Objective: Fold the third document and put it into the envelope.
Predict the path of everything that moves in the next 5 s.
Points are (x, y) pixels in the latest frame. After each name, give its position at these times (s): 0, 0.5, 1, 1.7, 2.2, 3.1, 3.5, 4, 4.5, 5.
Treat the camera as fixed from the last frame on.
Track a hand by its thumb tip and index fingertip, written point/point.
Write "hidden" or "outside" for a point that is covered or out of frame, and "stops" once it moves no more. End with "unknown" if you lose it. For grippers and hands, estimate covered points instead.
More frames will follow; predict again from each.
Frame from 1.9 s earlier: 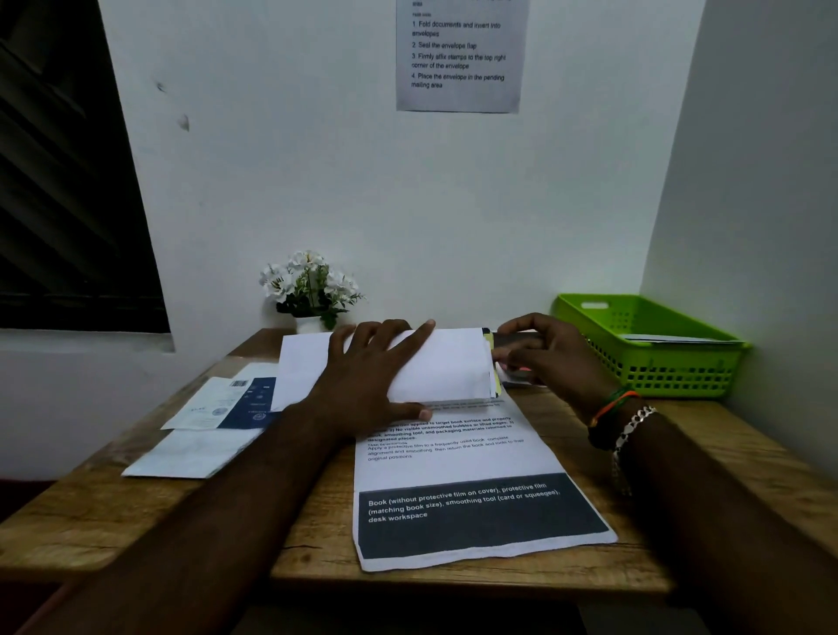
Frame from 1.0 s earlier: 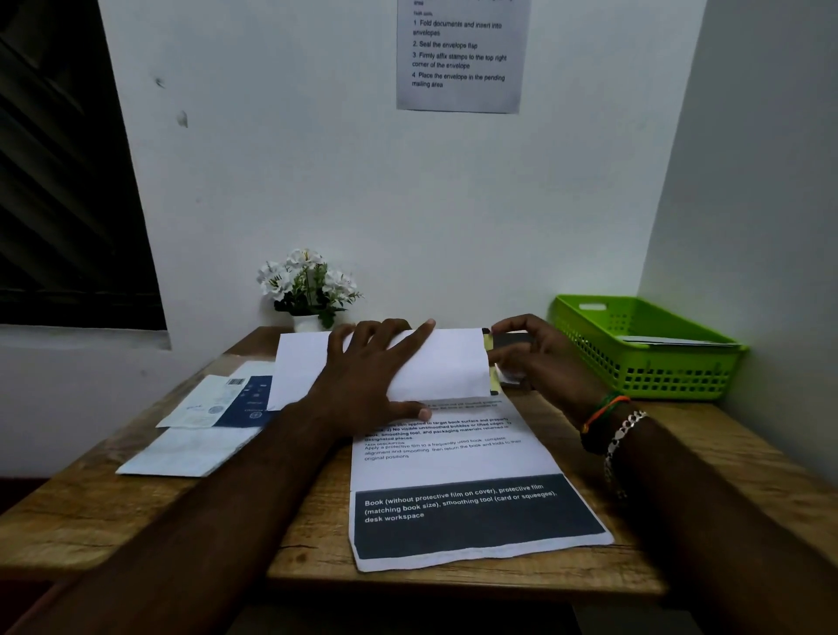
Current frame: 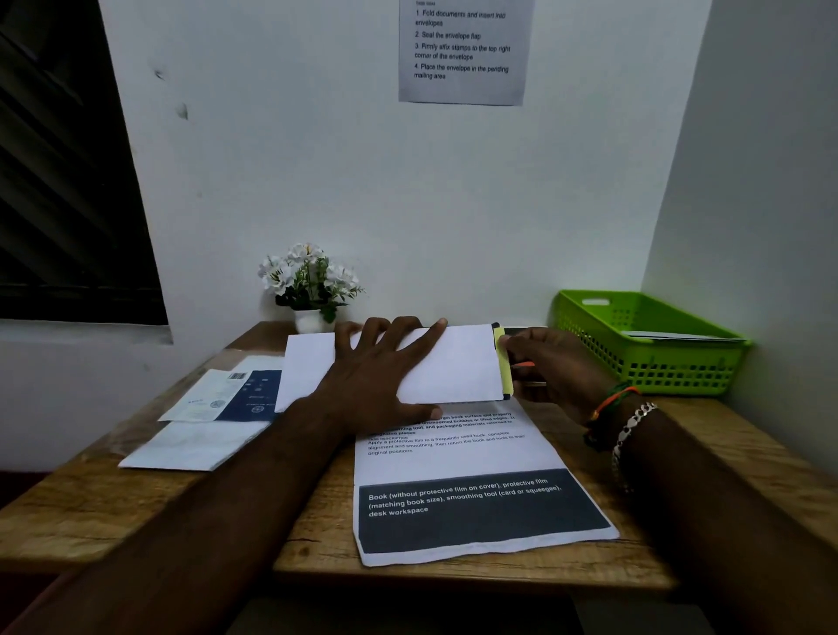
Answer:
white envelope: (393, 367) (391, 366) (391, 366) (394, 371) (409, 351) (461, 336) (410, 374) (408, 384) (405, 398) (420, 399)
left hand: (442, 410)/(439, 315) (445, 406)/(442, 315) (447, 406)/(450, 324) (453, 408)/(463, 333) (469, 396)/(469, 322) (370, 310)/(378, 293) (324, 361)/(320, 358) (322, 366)/(322, 364) (313, 390)/(323, 384) (361, 363)/(358, 361)
right hand: (501, 339)/(504, 350) (499, 342)/(496, 347) (497, 348)/(494, 351) (488, 366)/(498, 347) (498, 350)/(510, 337) (538, 316)/(538, 320) (523, 380)/(532, 374) (501, 392)/(507, 396) (496, 406)/(507, 405) (408, 331)/(406, 329)

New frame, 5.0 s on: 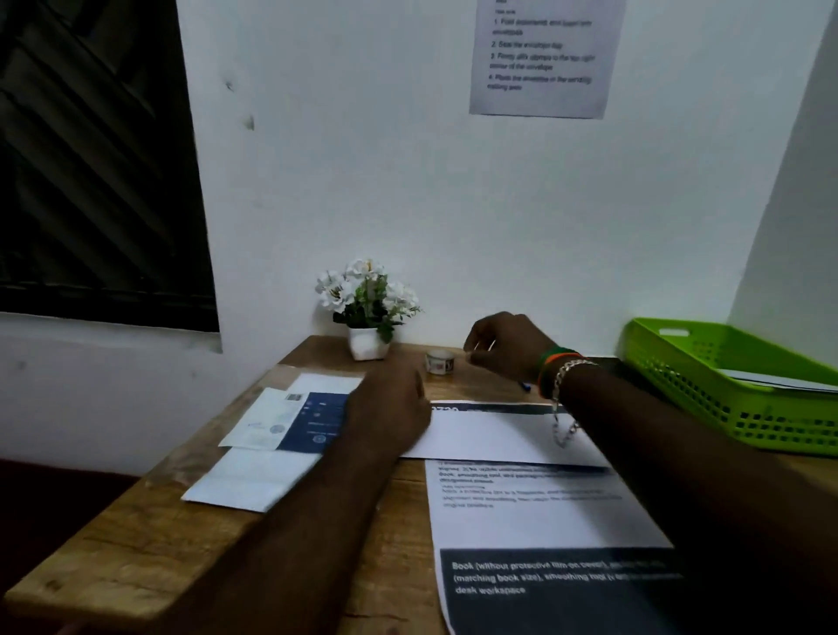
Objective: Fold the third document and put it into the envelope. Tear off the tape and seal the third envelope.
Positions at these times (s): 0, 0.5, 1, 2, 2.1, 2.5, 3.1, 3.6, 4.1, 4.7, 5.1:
small tape roll: (440, 363) (442, 362) (492, 382) (488, 374) (480, 375) (450, 364) (445, 372) stops
small piece of tape: hidden hidden hidden (502, 367) (515, 356) (552, 367) (551, 362) (543, 370) (546, 365) (557, 383) (592, 397)
left hand: (423, 392)/(420, 389) (420, 364)/(415, 338) (477, 375)/(486, 366) (473, 378)/(463, 378) (472, 382)/(460, 385) (448, 363)/(439, 368) (539, 367)/(553, 367) (538, 371)/(535, 357) (536, 364)/(533, 346) (556, 377)/(554, 351) (567, 441)/(556, 414)
right hand: (472, 358)/(469, 355) (450, 365)/(455, 363) (504, 389)/(504, 391) (504, 366)/(515, 376) (518, 355)/(527, 366) (555, 371)/(565, 375) (565, 361)/(566, 365) (563, 383)/(558, 371) (559, 364)/(560, 371) (563, 376)/(564, 374) (590, 400)/(596, 396)

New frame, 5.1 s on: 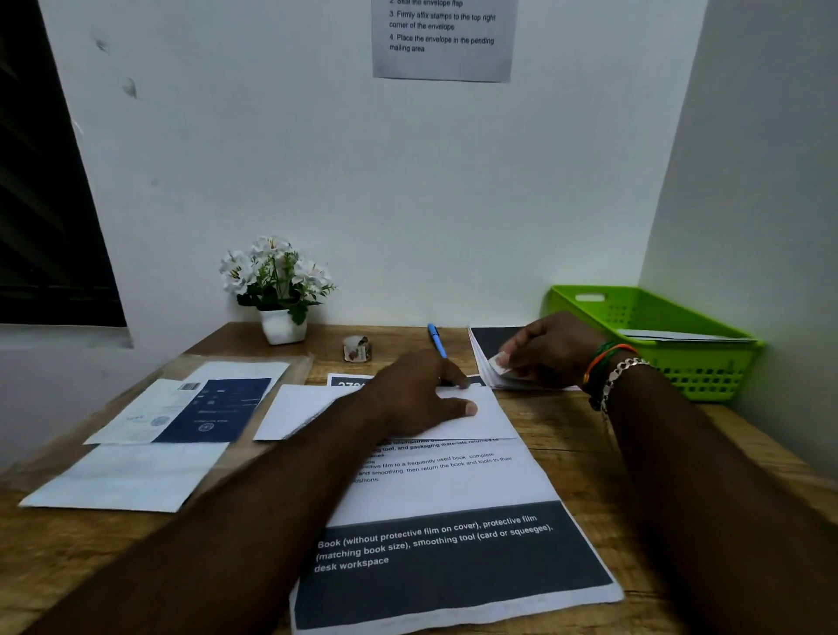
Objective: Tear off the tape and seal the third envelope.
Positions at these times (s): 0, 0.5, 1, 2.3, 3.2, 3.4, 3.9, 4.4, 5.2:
small piece of tape: (499, 364) (478, 386) (472, 394) (461, 366) (470, 371) (471, 372) (473, 394) stops
left hand: (473, 409)/(467, 383) (470, 407)/(463, 379) (474, 413)/(465, 380) (459, 358)/(449, 366) (463, 370)/(457, 373) (460, 364)/(460, 374) (453, 393)/(460, 388) (454, 395)/(461, 389) (457, 390)/(468, 389)
right hand: (496, 366)/(503, 362) (478, 386)/(488, 391) (477, 394)/(491, 395) (465, 360)/(471, 360) (471, 375)/(471, 365) (474, 369)/(479, 366) (484, 390)/(486, 387) (474, 399)/(487, 390) (468, 398)/(487, 386)

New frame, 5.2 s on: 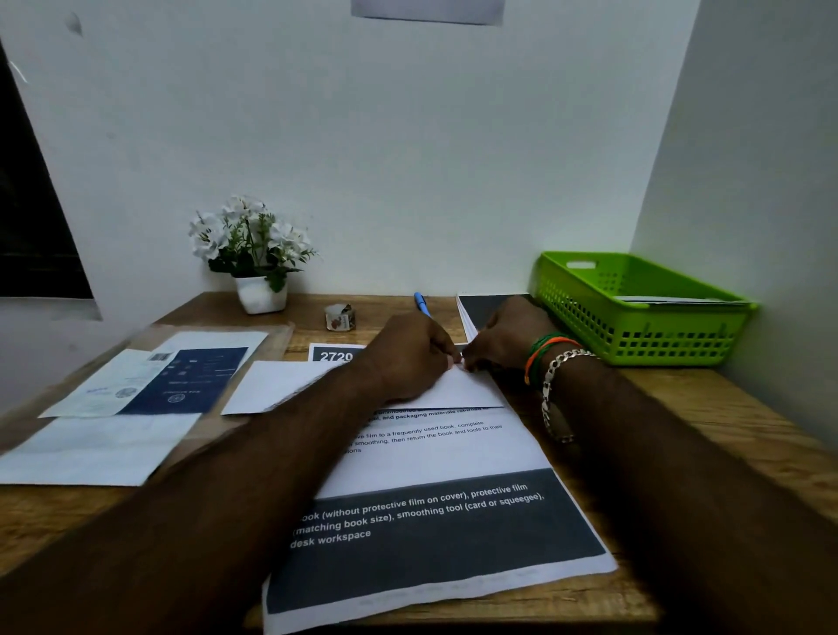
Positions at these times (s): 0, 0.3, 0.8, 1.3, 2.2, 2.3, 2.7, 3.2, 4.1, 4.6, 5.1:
left hand: (445, 357)/(456, 356) (446, 353)/(456, 357) (470, 364)/(457, 359) (450, 353)/(456, 360) (447, 359)/(457, 356) stops
right hand: (456, 366)/(475, 354) (481, 361)/(493, 365) (466, 360)/(484, 356) (469, 360)/(489, 358) (461, 367)/(478, 367) (454, 368)/(476, 369) (461, 368)/(478, 369) (467, 367)/(480, 366) (455, 364)/(475, 362) (470, 372)/(486, 369) (467, 369)/(483, 368)

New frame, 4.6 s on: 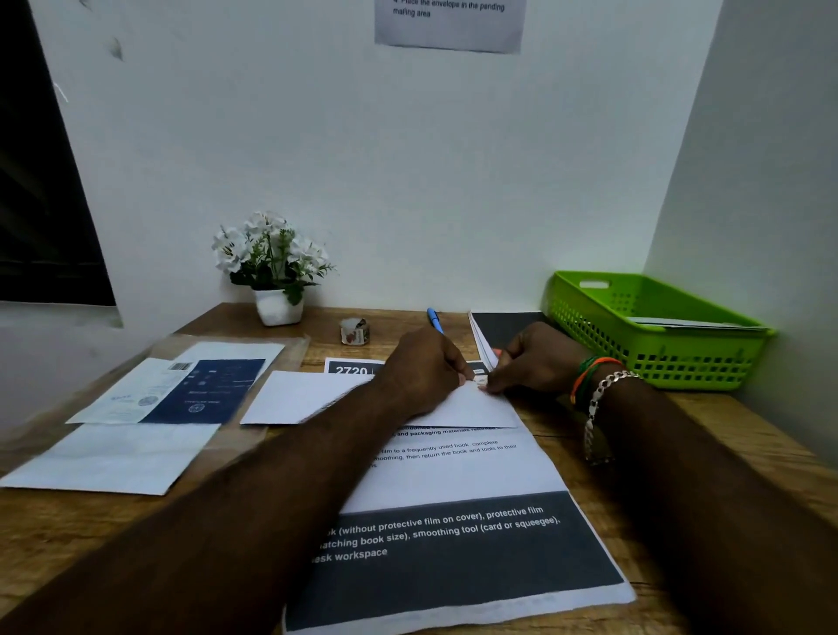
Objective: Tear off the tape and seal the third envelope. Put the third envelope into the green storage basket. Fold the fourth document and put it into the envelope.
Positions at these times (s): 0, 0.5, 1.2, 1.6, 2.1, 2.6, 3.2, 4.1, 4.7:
white envelope: (380, 401) (381, 401) (390, 395) (385, 379) (450, 320) (718, 284) (656, 321) (683, 321) (683, 321)
printed sheet with dark bands: (429, 453) (429, 453) (429, 453) (429, 453) (429, 453) (429, 453) (429, 453) (429, 453) (413, 443)
left hand: (460, 376)/(471, 373) (459, 375)/(469, 373) (304, 372)/(274, 353) (280, 358)/(269, 326) (332, 252)/(335, 233) (608, 259)/(578, 242) (652, 321)/(642, 315) (480, 333)/(482, 326) (378, 397)/(369, 345)
right hand: (483, 389)/(499, 386) (480, 385)/(496, 385) (479, 404)/(489, 400) (476, 405)/(486, 393) (595, 341)/(582, 334) outside (740, 301)/(768, 310) (594, 320)/(600, 323) (435, 376)/(449, 347)

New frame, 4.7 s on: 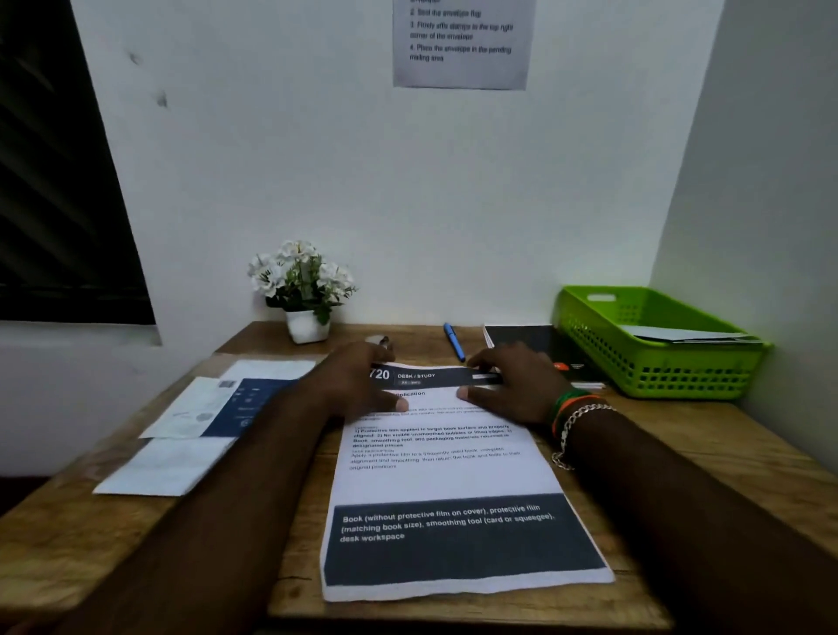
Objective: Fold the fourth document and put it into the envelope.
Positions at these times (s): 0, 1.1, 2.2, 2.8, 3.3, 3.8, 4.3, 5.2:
printed sheet with dark bands: (443, 454) (433, 469) (443, 445) (457, 430) (450, 429) (454, 441) (451, 436) (448, 408)
left hand: (405, 412)/(394, 363) (409, 413)/(398, 397) (437, 340)/(426, 344) (410, 336)/(404, 343) (413, 352)/(396, 365) (422, 418)/(421, 393) (452, 386)/(440, 374) (398, 345)/(397, 348)
right hand: (457, 392)/(468, 364) (455, 407)/(461, 396) (466, 356)/(476, 359) (491, 352)/(499, 354) (510, 377)/(528, 368) (504, 416)/(507, 413) (464, 375)/(472, 380) (497, 362)/(508, 363)

